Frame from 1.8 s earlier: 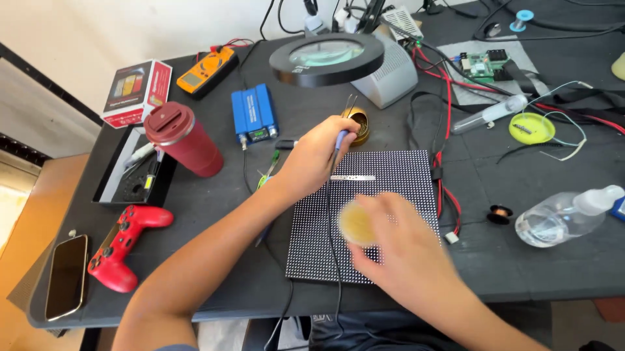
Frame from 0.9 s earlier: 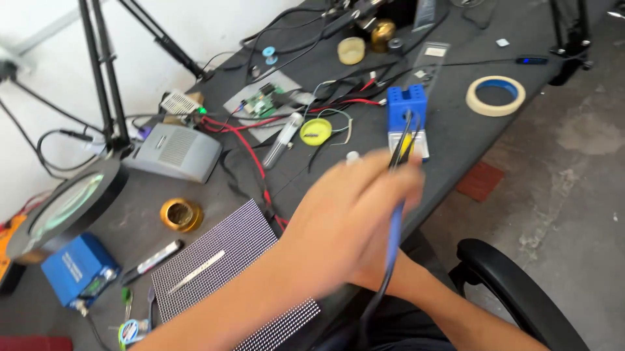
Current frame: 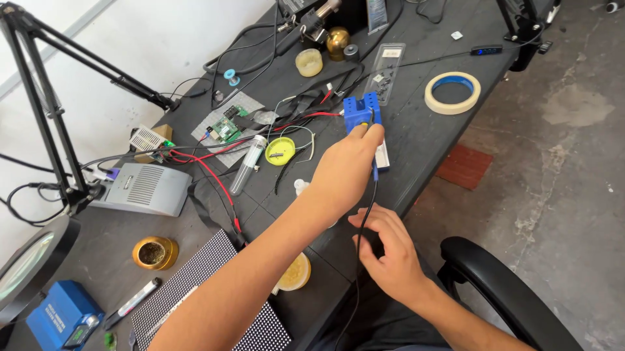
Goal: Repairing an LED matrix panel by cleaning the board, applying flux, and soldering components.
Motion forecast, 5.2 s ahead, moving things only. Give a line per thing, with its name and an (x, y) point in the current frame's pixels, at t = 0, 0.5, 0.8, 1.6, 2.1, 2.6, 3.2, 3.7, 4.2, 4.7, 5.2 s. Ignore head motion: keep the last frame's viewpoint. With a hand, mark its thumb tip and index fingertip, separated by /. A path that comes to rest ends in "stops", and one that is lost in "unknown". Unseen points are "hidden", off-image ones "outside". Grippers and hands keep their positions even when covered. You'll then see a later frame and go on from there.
blue-handled soldering iron: (375, 161) (362, 159) (362, 159) hidden hidden hidden hidden hidden hidden hidden hidden
clear spray bottle: (303, 189) (303, 189) (303, 189) (303, 189) (381, 246) (444, 293) outside outside outside outside outside
dark blue toothbrush: (126, 350) (126, 350) (126, 350) hidden hidden outside outside outside outside outside outside
black tweezers: (372, 117) (329, 128) (305, 134) (175, 302) (167, 323) (163, 341) stops
left hand: (354, 164)/(373, 148) (331, 180)/(334, 155) (288, 183)/(301, 168) (141, 349)/(148, 338) outside outside outside outside outside outside outside
right hand: (359, 234)/(353, 224) (356, 225)/(367, 191) (359, 225)/(371, 195) (321, 213)/(319, 199) unknown

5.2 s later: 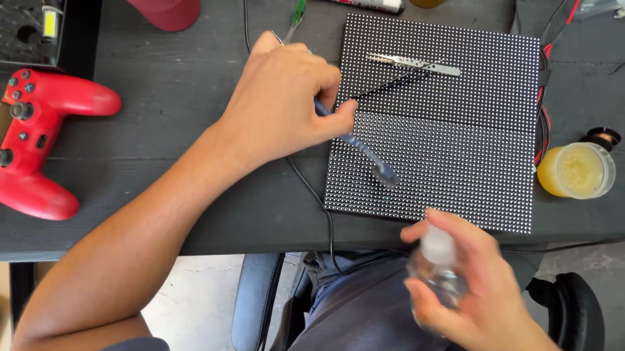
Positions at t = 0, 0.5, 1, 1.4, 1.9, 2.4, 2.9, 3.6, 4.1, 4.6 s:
clear spray bottle: (436, 275) (446, 270) (442, 264) (445, 257) (440, 256) (436, 257) (437, 259) (436, 257) (437, 255) (440, 264)
dark blue toothbrush: (347, 138) (348, 146) (344, 142) (351, 155) (342, 148) (346, 166) (357, 175) (347, 145) (346, 154) (356, 180)
left hand: (353, 107)/(318, 114) (360, 104)/(334, 114) (352, 99)/(335, 113) (352, 100)/(337, 112) (351, 105)/(336, 116) (351, 111)/(334, 123) (350, 111)/(331, 121) (351, 101)/(329, 114) (348, 112)/(333, 121) (355, 115)/(336, 126)
right hand: (412, 285)/(433, 219) (419, 283)/(429, 214) (415, 279)/(432, 212) (414, 274)/(436, 209) stops

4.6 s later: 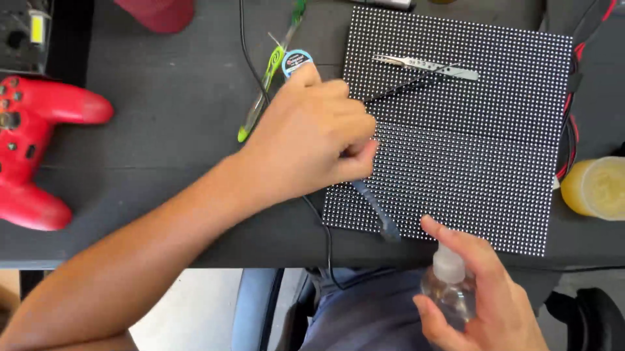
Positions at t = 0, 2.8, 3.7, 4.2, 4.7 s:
clear spray bottle: (449, 290) hidden outside outside hidden
dark blue toothbrush: (361, 188) (349, 43) stops
silver tweezers: (427, 66) (427, 66) (427, 66) (439, 40) outside
left hand: (359, 122)/(339, 134) (360, 115)/(340, 113) (383, 134)/(353, 120) (439, 36)/(448, 23) (440, 6)/outside
right hand: (420, 297)/(441, 228) (451, 276)/(482, 219) (476, 262)/(478, 238) (473, 262)/(484, 235) (466, 268)/(474, 241)

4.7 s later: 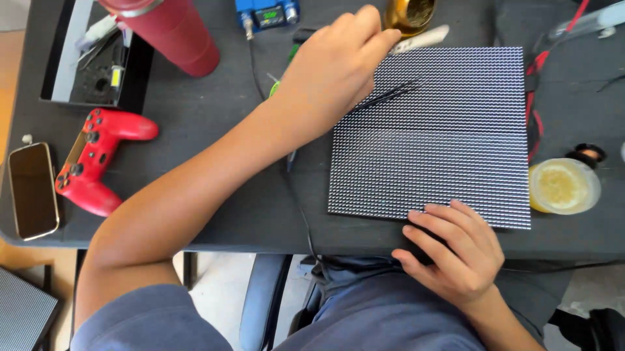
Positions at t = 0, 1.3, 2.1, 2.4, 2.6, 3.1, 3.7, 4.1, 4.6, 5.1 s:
silver tweezers: (405, 45) (341, 168) (324, 145) (321, 141) (312, 157) stops
black tweezers: (384, 98) (384, 98) (384, 98) (384, 98) (390, 97) (325, 126) (309, 200) hidden hidden hidden
left hand: (362, 63)/(390, 36) (317, 172)/(323, 168) (306, 163)/(311, 94) (327, 140)/(334, 118) (372, 114)/(362, 94) (308, 134)/(297, 122) (293, 202)/(309, 183) (292, 201)/(310, 193) (290, 205)/(314, 197) (287, 205)/(312, 197)
right hand: (396, 252)/(405, 232) (380, 233)/(388, 220) (349, 214)/(350, 201) (351, 222)/(356, 207) (356, 228)/(360, 216) (351, 219)/(355, 207) (328, 210)/(334, 181) (336, 205)/(332, 182) stops

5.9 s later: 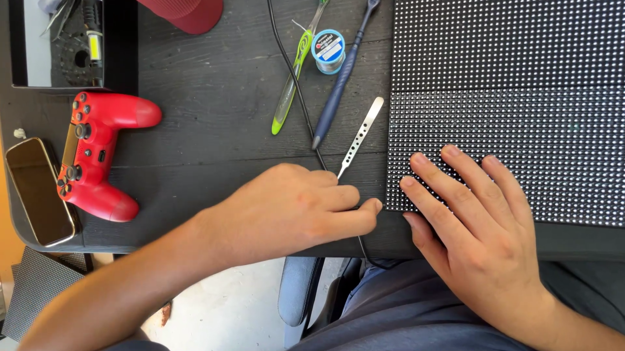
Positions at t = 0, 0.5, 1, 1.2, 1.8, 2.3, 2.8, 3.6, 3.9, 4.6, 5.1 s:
black tweezers: hidden (380, 205) (377, 195) (356, 206) (438, 207) hidden hidden hidden hidden hidden hidden
left hand: (343, 212)/(368, 208) (350, 204)/(358, 212) (338, 214)/(366, 206) (349, 271)/(399, 200) (441, 237)/(440, 209) (415, 208)/(479, 166) (411, 207)/(492, 208) (385, 212)/(431, 207) (383, 220)/(411, 196) (392, 218)/(444, 208) (404, 209)/(468, 216)
right hand: (411, 209)/(405, 182) (406, 207)/(401, 180) (413, 209)/(409, 181) (417, 210)/(412, 182) (422, 221)/(430, 210) (423, 216)/(422, 192) (422, 218)/(426, 181) (417, 210)/(410, 184) (416, 211)/(408, 187) (415, 214)/(412, 183) (415, 216)/(416, 184)

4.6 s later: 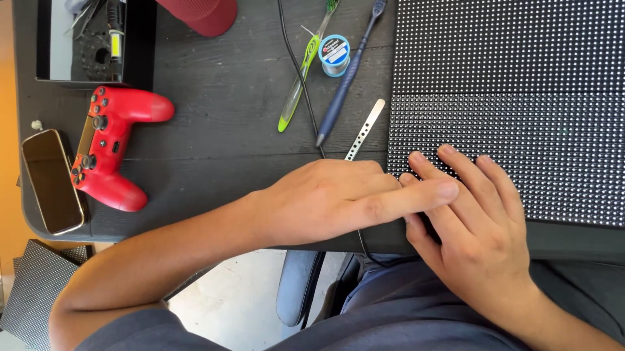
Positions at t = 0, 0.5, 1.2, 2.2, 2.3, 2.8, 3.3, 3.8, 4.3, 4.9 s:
left hand: (388, 206)/(434, 192) (399, 198)/(457, 200) (384, 206)/(405, 182) (383, 204)/(423, 184) (388, 205)/(429, 187) (393, 202)/(455, 210) (376, 206)/(396, 183) (387, 201)/(401, 167) (391, 200)/(406, 160) (381, 205)/(420, 189)

